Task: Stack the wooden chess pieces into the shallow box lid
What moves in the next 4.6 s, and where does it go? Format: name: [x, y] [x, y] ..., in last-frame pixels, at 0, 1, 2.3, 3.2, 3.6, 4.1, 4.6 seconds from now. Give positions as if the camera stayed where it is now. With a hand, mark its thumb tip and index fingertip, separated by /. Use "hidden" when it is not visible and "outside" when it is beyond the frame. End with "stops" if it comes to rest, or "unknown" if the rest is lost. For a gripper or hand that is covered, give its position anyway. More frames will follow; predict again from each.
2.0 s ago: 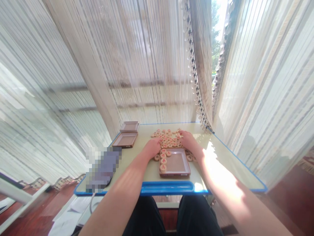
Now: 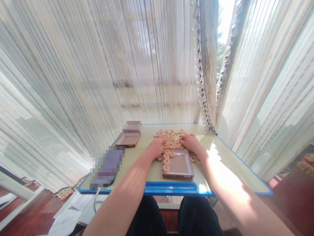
round wooden chess piece: [181, 138] [172, 152] [174, 149] stops
right hand: [181, 140]/[179, 139] [173, 154]/[173, 152] stops

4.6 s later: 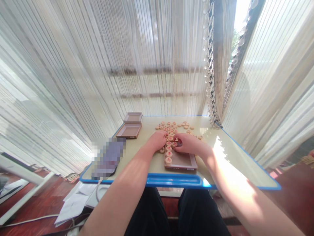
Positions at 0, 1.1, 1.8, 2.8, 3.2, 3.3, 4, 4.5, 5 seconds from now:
round wooden chess piece: [176, 140] [185, 132] [182, 135] hidden hidden hidden hidden hidden hidden
left hand: [164, 137]/[169, 137] [164, 137]/[169, 136] [158, 137]/[164, 132] [165, 125]/[168, 120] [170, 122]/[171, 123] [170, 123]/[170, 124] [168, 123]/[168, 126] [171, 115]/[169, 115] [187, 137]/[188, 137]
right hand: [176, 148]/[176, 145] [186, 135]/[182, 134] [182, 134]/[180, 136] [182, 127]/[179, 130] [181, 128]/[178, 126] [182, 129]/[178, 127] [176, 126]/[174, 127] [188, 120]/[185, 118] [186, 140]/[179, 135]

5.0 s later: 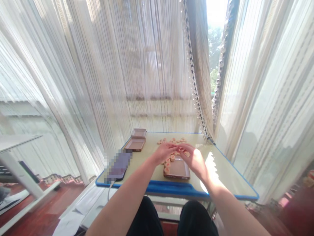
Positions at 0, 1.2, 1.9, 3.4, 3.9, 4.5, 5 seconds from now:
round wooden chess piece with red character: [179, 150] [176, 170] [175, 167] [174, 164] stops
left hand: [181, 149]/[183, 149] [163, 152]/[165, 154] [164, 153]/[166, 155] stops
right hand: [181, 151]/[176, 147] [179, 169]/[175, 170] [176, 168]/[175, 164] [173, 173]/[172, 166] [173, 172]/[173, 166] [173, 175]/[173, 172] [172, 175]/[168, 172]

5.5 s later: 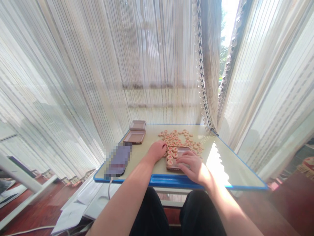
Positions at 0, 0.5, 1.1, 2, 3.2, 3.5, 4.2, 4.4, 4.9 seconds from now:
round wooden chess piece: hidden hidden hidden hidden hidden [178, 130] [181, 134] [182, 147] [183, 152]
left hand: [166, 146]/[167, 149] [162, 136]/[163, 133] [159, 133]/[162, 132] [167, 131]/[168, 131] [165, 134]/[169, 132] [165, 134]/[168, 132] [166, 127]/[167, 127] [163, 130]/[165, 130] [167, 139]/[169, 141]
right hand: [180, 165]/[176, 165] [186, 145]/[182, 143] [176, 132]/[173, 132] [175, 133]/[172, 133] [174, 133]/[173, 132] [177, 127]/[177, 127] [181, 134]/[180, 134] [182, 147]/[181, 146] [185, 151]/[181, 150]

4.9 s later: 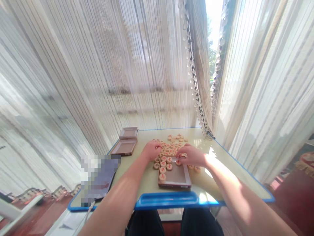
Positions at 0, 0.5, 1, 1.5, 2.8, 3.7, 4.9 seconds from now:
round wooden chess piece: [179, 162] [178, 161] [178, 156] [190, 146] hidden hidden hidden
round wooden chess piece: hidden hidden hidden hidden [179, 148] [178, 159] [175, 164]
left hand: [160, 148]/[163, 149] [162, 153]/[163, 157] [162, 152]/[161, 157] [159, 149]/[163, 150] [161, 151]/[163, 154] [161, 153]/[161, 157] [159, 153]/[161, 156]
right hand: [180, 161]/[176, 160] [180, 161]/[176, 161] [180, 157]/[177, 156] [189, 145]/[188, 144] [178, 149]/[178, 148] [177, 160]/[178, 158] [179, 165]/[175, 163]

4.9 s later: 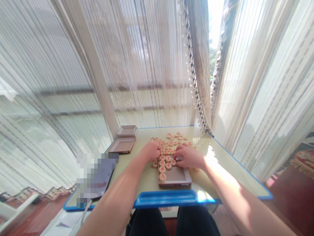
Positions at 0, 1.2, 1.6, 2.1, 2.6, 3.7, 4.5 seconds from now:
round wooden chess piece: [174, 162] [172, 162] [169, 161] [168, 159] [170, 158] [181, 145] [177, 149]
right hand: [178, 163]/[174, 161] [174, 165]/[172, 162] [172, 167]/[168, 165] [172, 164]/[167, 161] [172, 159]/[167, 159] [182, 144]/[176, 145] [177, 149]/[175, 151]

